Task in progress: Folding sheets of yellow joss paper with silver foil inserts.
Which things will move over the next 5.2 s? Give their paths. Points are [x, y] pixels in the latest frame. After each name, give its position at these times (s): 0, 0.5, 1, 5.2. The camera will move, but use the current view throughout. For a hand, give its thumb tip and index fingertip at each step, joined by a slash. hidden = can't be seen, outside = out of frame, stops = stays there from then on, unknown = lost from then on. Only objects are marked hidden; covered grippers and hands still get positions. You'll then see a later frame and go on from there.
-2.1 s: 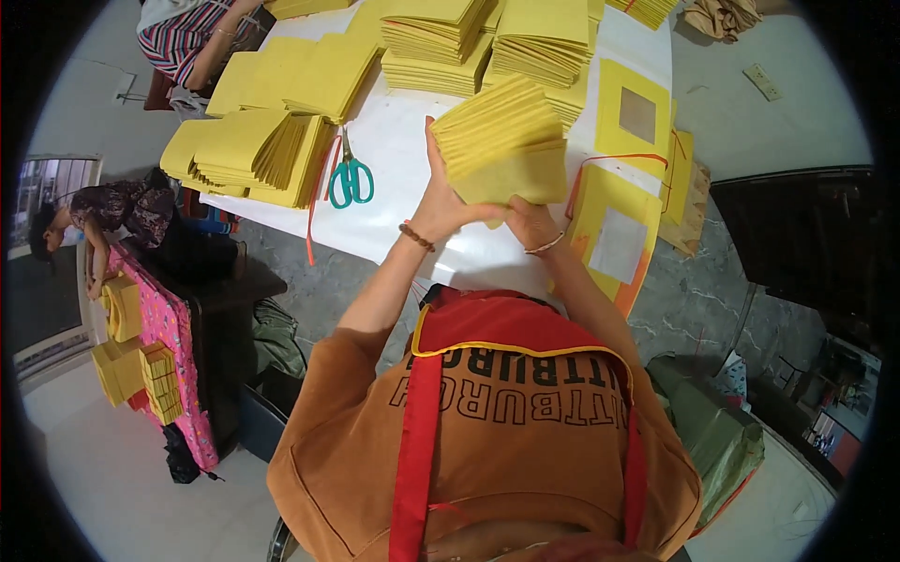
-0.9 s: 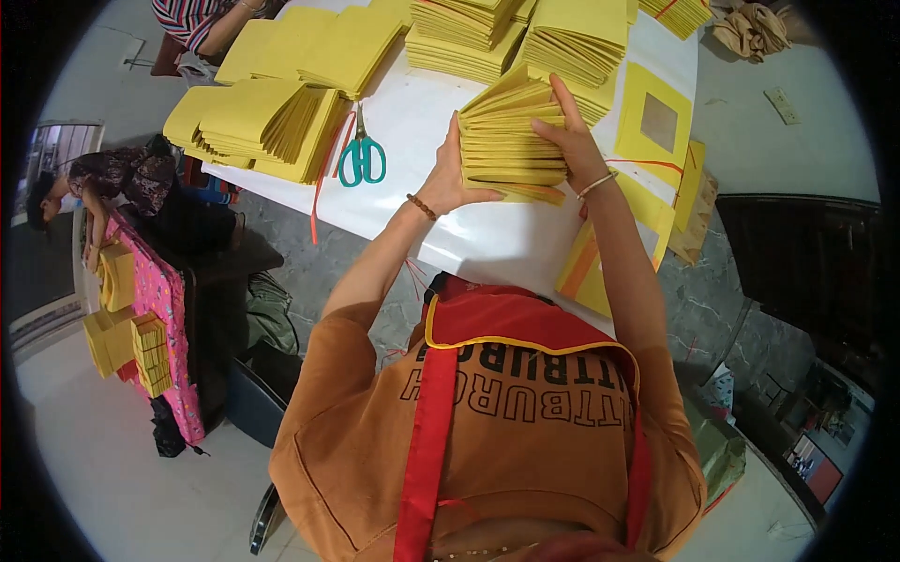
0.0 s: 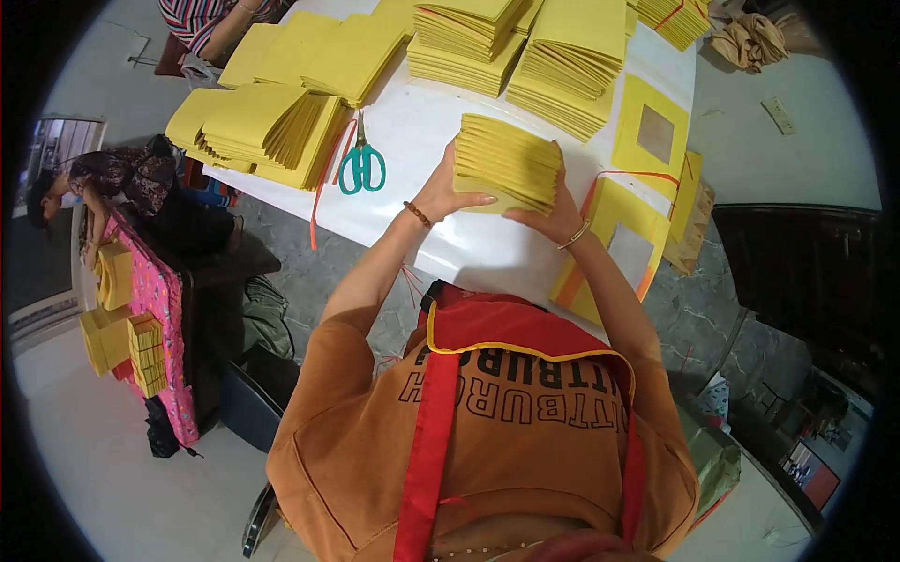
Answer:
stack of folded yellow joss paper: [508, 166] [511, 163] [509, 166] [541, 221]
left hand: [492, 205]/[471, 142] [469, 124]/[444, 87] [483, 185]/[456, 104] [511, 207]/[510, 161]

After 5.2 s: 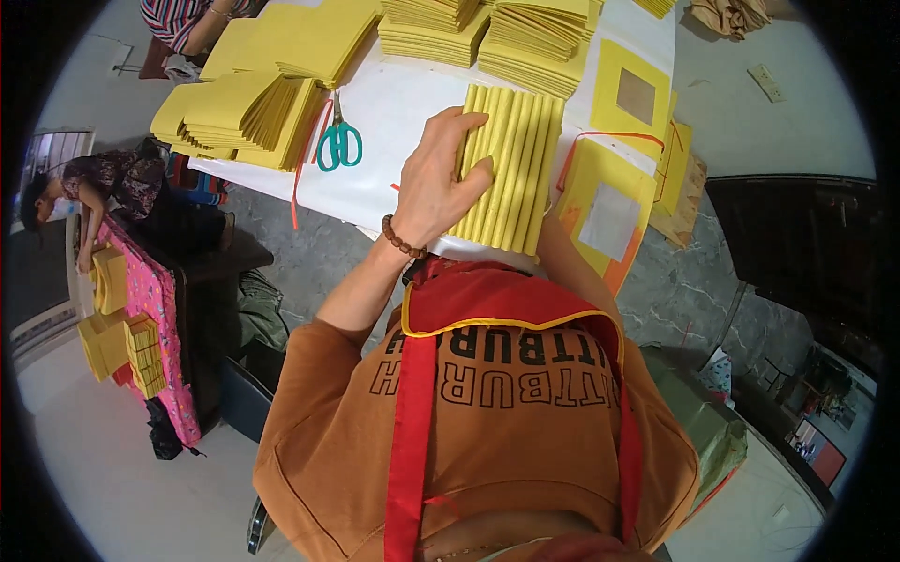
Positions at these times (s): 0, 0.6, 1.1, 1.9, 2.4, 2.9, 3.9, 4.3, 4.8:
stack of folded yellow joss paper: [506, 169] [450, 140] [401, 75] [405, 72] stops
left hand: [480, 162]/[476, 118] [429, 137]/[402, 126] [383, 82]/[362, 97] [384, 66]/[371, 97] [375, 77]/[373, 84] [511, 172]/[519, 177] [542, 199]/[538, 169] [544, 199]/[541, 170] [555, 264]/[578, 243]

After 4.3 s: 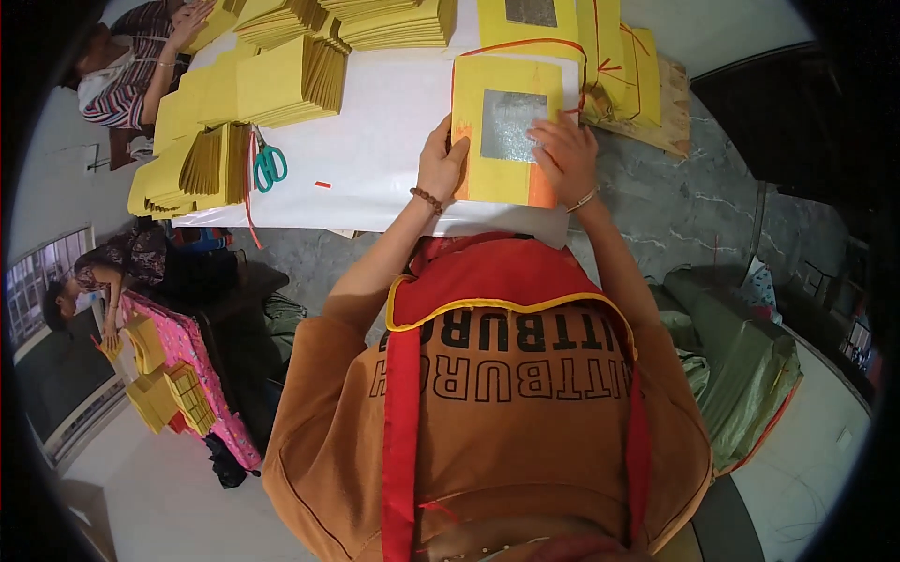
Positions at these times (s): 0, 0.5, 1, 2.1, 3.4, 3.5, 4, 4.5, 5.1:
yellow joss paper sheet with silver foil: [509, 129] [509, 129] [510, 132] [509, 132] [510, 132] [509, 131] [510, 124] [515, 151] [512, 132]
left hand: [464, 142]/[455, 115] [492, 205]/[508, 174] [496, 198]/[503, 181] [490, 154]/[489, 161] [489, 169]/[493, 172] [489, 169]/[493, 172] [438, 152]/[470, 124] [451, 168]/[487, 156] [475, 136]/[465, 141]
right hand: [540, 148]/[543, 125] [544, 147]/[535, 136] [545, 155]/[542, 147] [541, 172]/[541, 138] unknown

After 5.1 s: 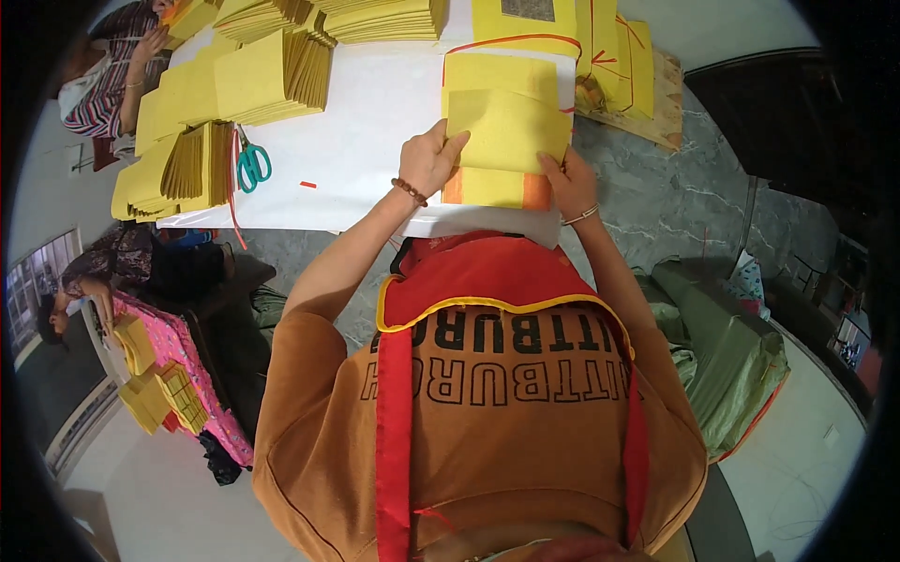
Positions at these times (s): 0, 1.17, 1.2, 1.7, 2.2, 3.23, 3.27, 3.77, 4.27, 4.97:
yellow joss paper sheet with silver foil: [505, 132] [500, 126] [499, 126] [500, 126] [504, 133] [381, 113] [376, 118] [376, 130] stops
left hand: [466, 134]/[456, 138] [514, 144]/[510, 106] [518, 149]/[517, 109] [521, 164]/[529, 119] [511, 172]/[525, 138] [401, 136]/[406, 103] [389, 141]/[392, 109] [402, 152]/[396, 122] [476, 201]/[488, 179] [474, 170]/[471, 170]
right hand: [541, 156]/[542, 151] [539, 142]/[557, 135] [539, 141]/[558, 135] [514, 183]/[528, 146] [527, 174]/[533, 138] [566, 136]/[569, 110] [565, 139]/[567, 113] [525, 169]/[522, 146] [539, 158]/[533, 146] [555, 150]/[530, 155]

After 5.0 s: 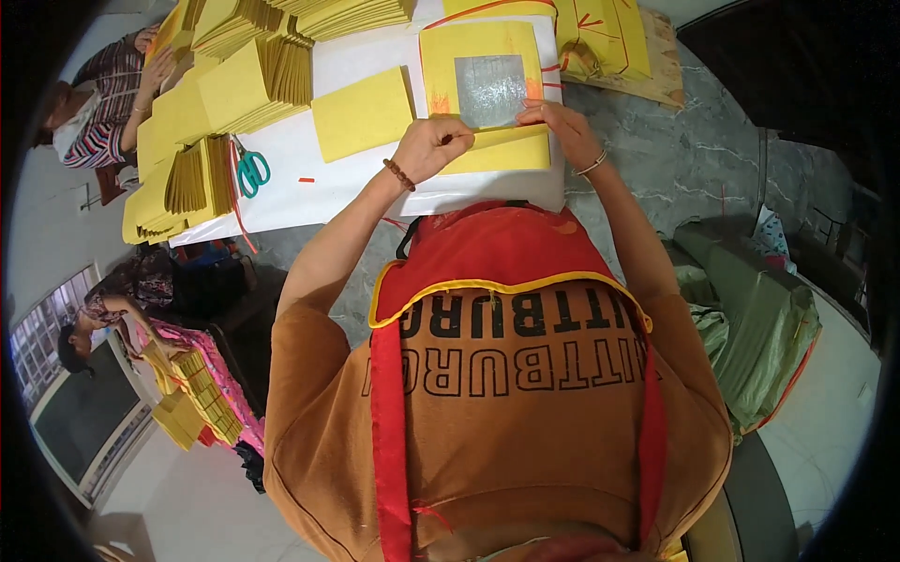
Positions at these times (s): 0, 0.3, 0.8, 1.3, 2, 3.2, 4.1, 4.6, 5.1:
yellow joss paper sheet with silver foil: [487, 96] [486, 92] [485, 86] [493, 122] [491, 91] [487, 95] [351, 110] [363, 116] [352, 112]
left hand: [466, 141]/[463, 142] [467, 138]/[466, 138] [467, 153]/[472, 120] [443, 158]/[469, 143] [453, 93]/[443, 106] [510, 123]/[507, 78] [363, 128]/[366, 95] [386, 148]/[385, 103] [488, 178]/[496, 136]
right hand: [545, 110]/[523, 120] [545, 110]/[522, 117] [531, 125]/[523, 111] [533, 152]/[524, 135] [524, 110]/[532, 84] [516, 149]/[523, 112] [533, 145]/[522, 124] [533, 148]/[524, 130] [527, 132]/[520, 118]

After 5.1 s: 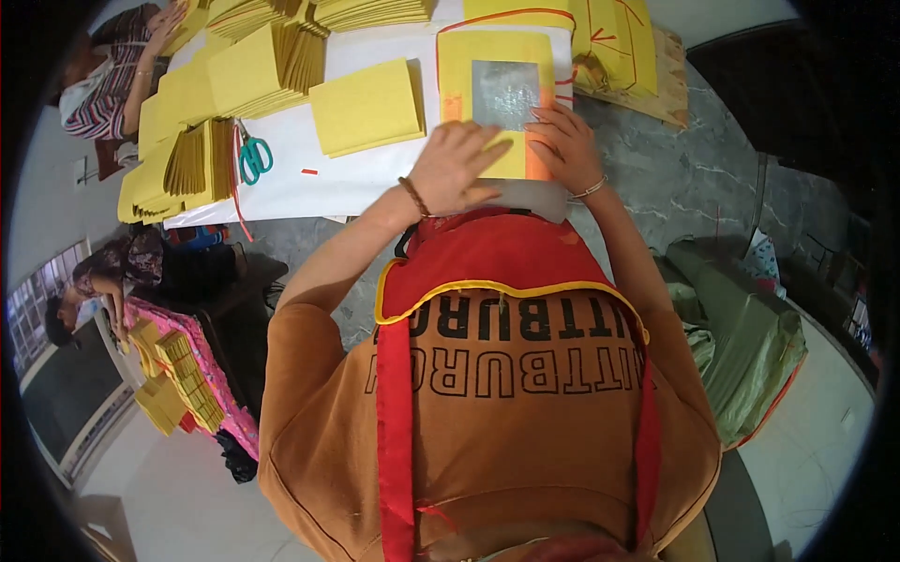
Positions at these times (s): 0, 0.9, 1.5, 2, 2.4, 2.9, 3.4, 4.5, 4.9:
yellow joss paper sheet with silver foil: [498, 103] [498, 103] [498, 101] [499, 96] [499, 96] [501, 96] [510, 125] [501, 120] [502, 120]
left hand: [494, 185]/[506, 144] [505, 188]/[519, 139] [505, 171]/[508, 159] [501, 143]/[497, 144] [499, 139]/[499, 144] [471, 146]/[484, 103] [458, 156]/[476, 137] [462, 133]/[440, 105] [468, 132]/[438, 100]
right hand: [535, 143]/[530, 128] [568, 116]/[548, 94] [539, 133]/[534, 125] [554, 132]/[537, 122] [533, 154]/[529, 125] [540, 141]/[527, 128] [562, 168]/[545, 152] [537, 128]/[560, 95] [538, 130]/[544, 108]

